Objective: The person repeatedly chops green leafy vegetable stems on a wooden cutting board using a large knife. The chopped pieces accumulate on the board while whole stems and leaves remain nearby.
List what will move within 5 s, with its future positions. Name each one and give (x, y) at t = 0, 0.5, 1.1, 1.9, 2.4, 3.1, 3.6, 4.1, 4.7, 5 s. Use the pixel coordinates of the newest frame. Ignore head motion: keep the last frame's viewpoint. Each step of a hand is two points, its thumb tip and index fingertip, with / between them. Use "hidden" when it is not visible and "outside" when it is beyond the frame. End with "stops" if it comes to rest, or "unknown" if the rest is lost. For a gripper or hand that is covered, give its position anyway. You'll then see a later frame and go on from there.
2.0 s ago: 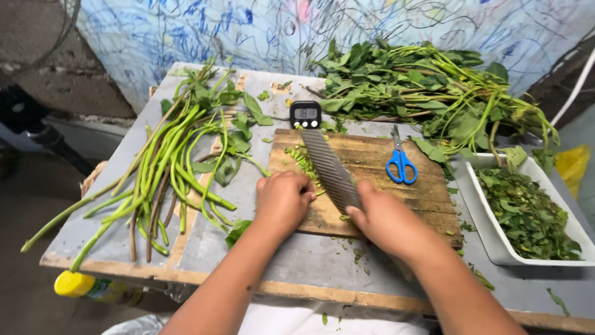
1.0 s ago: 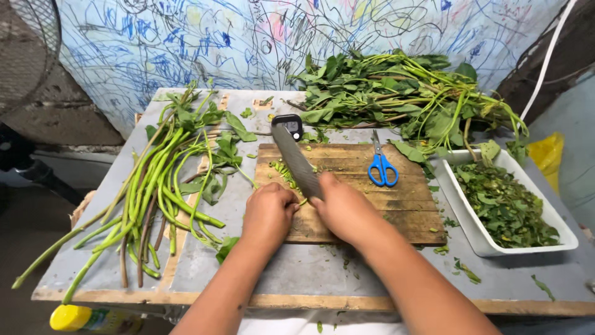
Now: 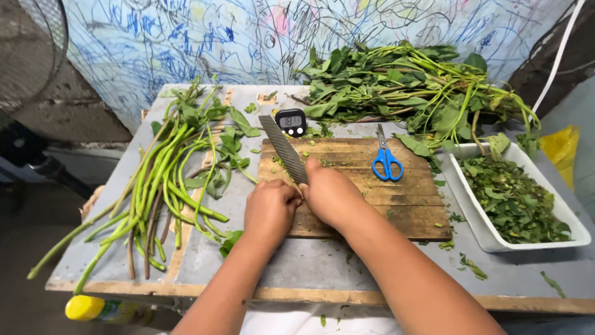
large kitchen knife: (289, 156) (296, 166) (297, 160) (309, 177) (300, 164) (315, 183) (318, 177) (297, 159) (302, 163) (298, 166)
thin leafy green stem: (252, 179) (251, 183) (255, 183) (254, 182) (260, 178) (261, 181) (267, 184) (270, 175) (260, 180) (261, 177)
right hand: (304, 187)/(316, 175) (311, 198)/(324, 186) (309, 191)/(323, 181) (326, 207)/(337, 192) (316, 195)/(328, 182) (332, 214)/(344, 199) (335, 209)/(347, 193) (313, 189)/(323, 176) (316, 194)/(328, 180) (315, 199)/(327, 185)

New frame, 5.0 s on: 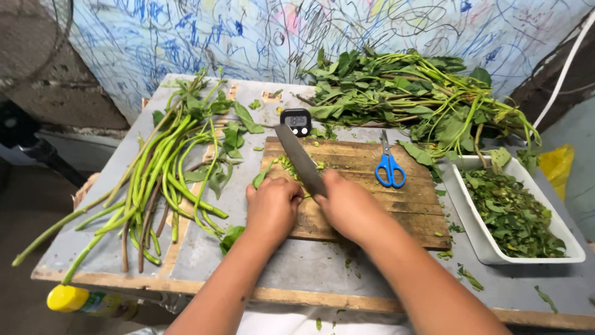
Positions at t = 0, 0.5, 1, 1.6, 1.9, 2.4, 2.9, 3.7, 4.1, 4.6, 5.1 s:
large kitchen knife: (303, 165) (313, 178) (316, 180) (310, 176) (302, 165) (294, 153) (313, 171) (318, 173) (318, 181) (309, 171) (318, 174)
thin leafy green stem: (265, 174) (303, 194) (304, 197) (304, 198) (305, 197) (304, 192) (305, 190) (303, 188) (300, 200) (305, 194) (306, 191)
left hand: (298, 198)/(298, 198) (300, 196)/(300, 196) (294, 196)/(294, 190) (301, 196)/(297, 189) (300, 197)/(297, 190) (300, 196)/(293, 189) (302, 194)/(295, 186) (301, 194)/(294, 183) (299, 209)/(296, 197) (300, 198)/(298, 196) (299, 198)/(300, 194)
right hand: (319, 199)/(331, 185) (333, 211)/(345, 197) (333, 213)/(344, 194) (328, 209)/(341, 196) (315, 197)/(328, 184) (309, 185)/(321, 172) (332, 205)/(344, 190) (335, 208)/(348, 194) (340, 215)/(349, 195) (326, 203)/(338, 186) (337, 208)/(349, 192)

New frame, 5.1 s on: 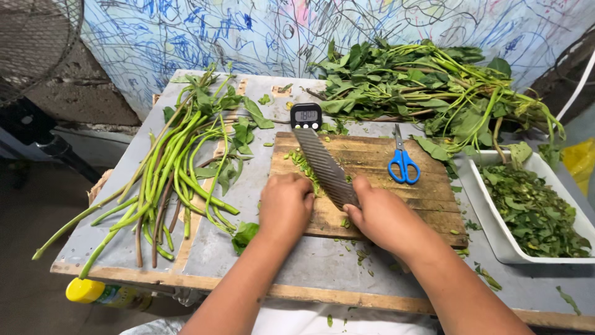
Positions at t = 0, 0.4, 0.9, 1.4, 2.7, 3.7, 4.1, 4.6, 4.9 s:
large kitchen knife: (328, 172) (331, 177) (303, 152) (304, 161) (345, 169) (323, 165) (308, 155) (307, 156) (334, 183)
long leafy green stem: hidden hidden hidden hidden (224, 134) (247, 204) stops
left hand: (309, 195)/(309, 192) (311, 195)/(310, 184) (311, 195)/(306, 185) (310, 195)/(302, 184) (217, 136)/(219, 118) (314, 201)/(311, 202) stops
right hand: (347, 207)/(359, 191) (347, 214)/(361, 199) (319, 184)/(331, 174) (321, 195)/(331, 181) (359, 199)/(373, 187) (338, 200)/(352, 186) (326, 190)/(340, 179) (326, 192)/(339, 179) (356, 218)/(368, 201)

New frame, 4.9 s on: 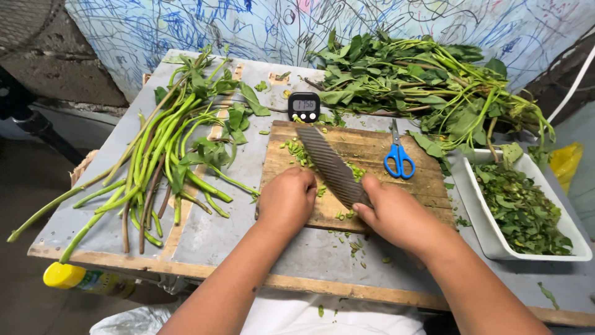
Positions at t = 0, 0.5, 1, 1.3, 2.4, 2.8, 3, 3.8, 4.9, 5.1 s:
large kitchen knife: (334, 171) (328, 173) (325, 173) (298, 144) (299, 149) (300, 159) (296, 150) (311, 174) (306, 173) (292, 145)
long leafy green stem: (244, 187) (246, 186) (244, 193) (243, 190) (240, 196) (240, 196) (236, 194) (234, 197) (231, 197) (232, 191)
left hand: (312, 189)/(310, 190) (315, 193)/(306, 190) (307, 193)/(303, 192) (306, 192)/(304, 191) (302, 194)/(302, 191) (300, 195)/(299, 191) (296, 194)/(299, 189) (296, 197)/(292, 195) (298, 194)/(291, 192) (295, 194)/(295, 190)
right hand: (354, 207)/(367, 191) (349, 209)/(363, 195) (346, 207)/(358, 191) (315, 181)/(327, 168) (315, 183)/(328, 169) (323, 194)/(335, 180) (317, 188)/(329, 174) (332, 206)/(343, 190) (330, 209)/(340, 192) (307, 180)/(322, 168)

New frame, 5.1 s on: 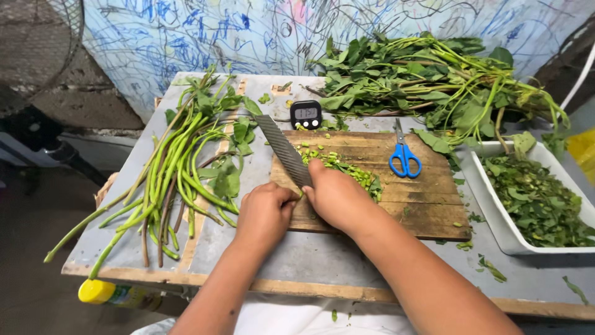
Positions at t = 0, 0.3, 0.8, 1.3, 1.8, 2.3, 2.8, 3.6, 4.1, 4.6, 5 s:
large kitchen knife: (287, 155) (308, 186) (311, 185) (310, 183) (302, 169) (294, 160) (283, 152) (311, 181) (312, 177) (311, 180) (282, 154)
long leafy green stem: (232, 205) (231, 210) (235, 206) (234, 207) (237, 202) (236, 193) (239, 196) (237, 199) (235, 202) (296, 197) (294, 198)
right hand: (305, 189)/(318, 176) (333, 218)/(343, 200) (333, 220)/(346, 204) (330, 217)/(341, 200) (320, 203)/(333, 187) (308, 192)/(323, 180) (303, 186)/(314, 175) (334, 217)/(346, 201) (331, 215)/(341, 196) (331, 215)/(339, 195) (301, 188)/(312, 173)

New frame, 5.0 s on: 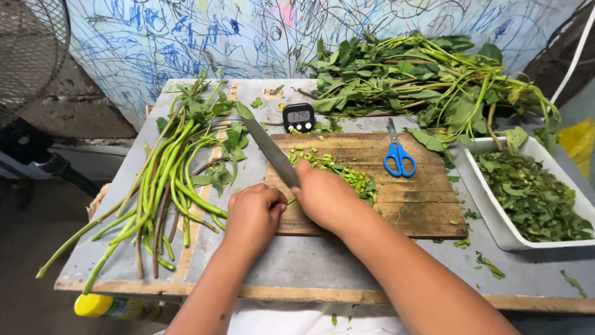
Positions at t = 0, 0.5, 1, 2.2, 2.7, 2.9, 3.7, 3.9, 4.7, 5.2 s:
large kitchen knife: (275, 157) (275, 158) (267, 154) (270, 151) (273, 148) (303, 178) (281, 156) (284, 160) (298, 179) (305, 182)
long leafy green stem: (289, 201) (290, 200) (283, 196) (287, 186) (288, 186) (294, 196) stops
right hand: (295, 191)/(306, 175) (295, 191)/(306, 177) (287, 187)/(299, 174) (295, 178)/(304, 172) (290, 180)/(302, 167) (326, 213)/(338, 199) (297, 190)/(311, 179) (303, 193)/(316, 181) (323, 212)/(334, 197) (326, 216)/(338, 201)

